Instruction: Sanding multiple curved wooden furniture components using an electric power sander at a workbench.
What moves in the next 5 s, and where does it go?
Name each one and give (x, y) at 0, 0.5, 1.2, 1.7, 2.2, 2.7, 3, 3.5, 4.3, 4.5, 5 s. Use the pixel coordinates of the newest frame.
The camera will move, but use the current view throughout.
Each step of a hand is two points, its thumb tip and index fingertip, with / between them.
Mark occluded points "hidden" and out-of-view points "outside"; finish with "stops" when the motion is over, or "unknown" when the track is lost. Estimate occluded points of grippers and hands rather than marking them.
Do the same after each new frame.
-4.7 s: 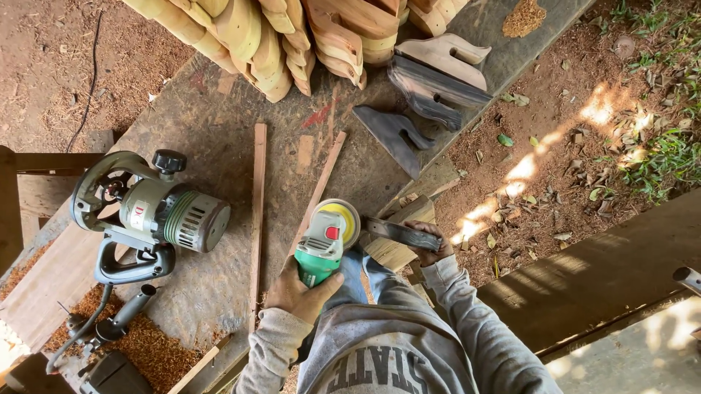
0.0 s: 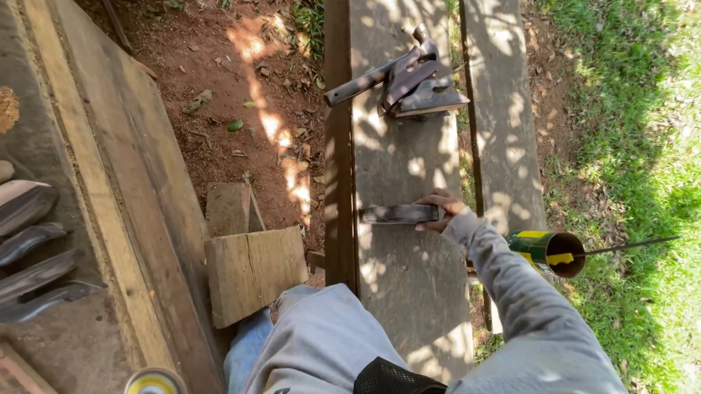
dark curved wooden handle piece: (401, 214) (240, 300) (186, 348) (185, 356) (169, 370) (184, 357) (180, 363) (171, 370) (193, 352) stops
right hand: (417, 232)/(414, 205) (275, 305)/(250, 280) (208, 355)/(167, 346) (203, 365)/(160, 358) (195, 368)/(160, 360) (200, 367)/(160, 360) (194, 369)/(159, 360) (198, 367)/(167, 355) (215, 357)/(185, 338) (220, 353)/(191, 334) (214, 353)/(190, 335)

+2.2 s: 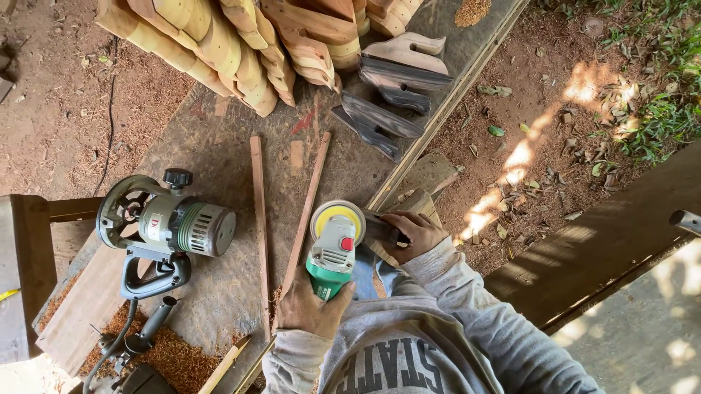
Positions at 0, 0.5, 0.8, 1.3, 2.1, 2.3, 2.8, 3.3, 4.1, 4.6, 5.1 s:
green angle grinder with sanding disc: (333, 252) (350, 256) (343, 254) (321, 252) (326, 242) (324, 241) (333, 237) (318, 230) (319, 229) (325, 236) (315, 234)
left hand: (352, 287)/(324, 265) (364, 295)/(346, 266) (358, 290)/(331, 270) (344, 284)/(316, 268) (345, 273)/(326, 255) (346, 274)/(328, 252) (353, 267)/(333, 253) (341, 255)/(310, 256) (342, 254)/(317, 248) (346, 263)/(321, 249) (333, 263)/(316, 247)
right hand: (388, 245)/(384, 218) (388, 247)/(383, 216) (385, 243)/(384, 217) (388, 246)/(388, 219) (392, 250)/(398, 220) (394, 251)/(399, 222) (395, 248)/(399, 222) (393, 246)/(399, 224) (395, 247)/(399, 223) (398, 251)/(401, 223) (400, 253)/(402, 226)

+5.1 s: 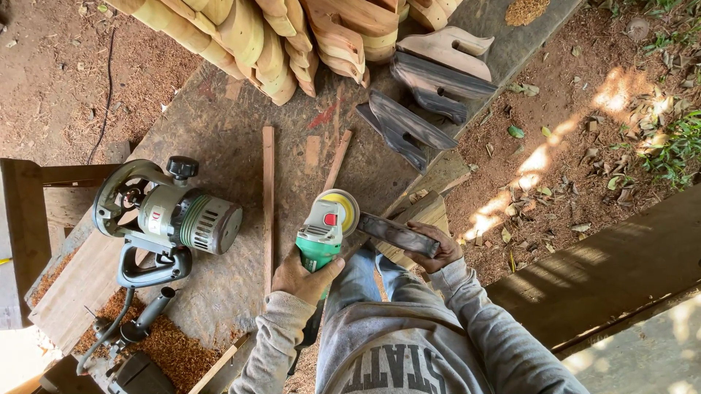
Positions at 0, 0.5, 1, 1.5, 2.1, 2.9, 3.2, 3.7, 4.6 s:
green angle grinder with sanding disc: (323, 232) (312, 230) (286, 257) (263, 273) (229, 254) (232, 246) (202, 254) (256, 283) (298, 185)
dark curved wooden handle piece: (398, 235) (391, 230) (373, 210) (343, 201) (350, 226) (350, 226) (350, 226) (350, 226) (425, 199)
left hand: (339, 266)/(322, 245) (331, 265)/(312, 246) (305, 289)/(292, 277) (287, 307)/(274, 291) (257, 287)/(244, 265) (265, 248)/(261, 241) (271, 258)/(267, 239) (269, 344)/(284, 286) (320, 211)/(286, 202)
right hand: (407, 256)/(413, 229) (400, 251)/(405, 223) (370, 237)/(383, 207) (360, 232)/(380, 191) (289, 377)/(270, 336) (296, 363)/(270, 343) (271, 375)/(244, 366) outside/(264, 347) (444, 221)/(452, 190)

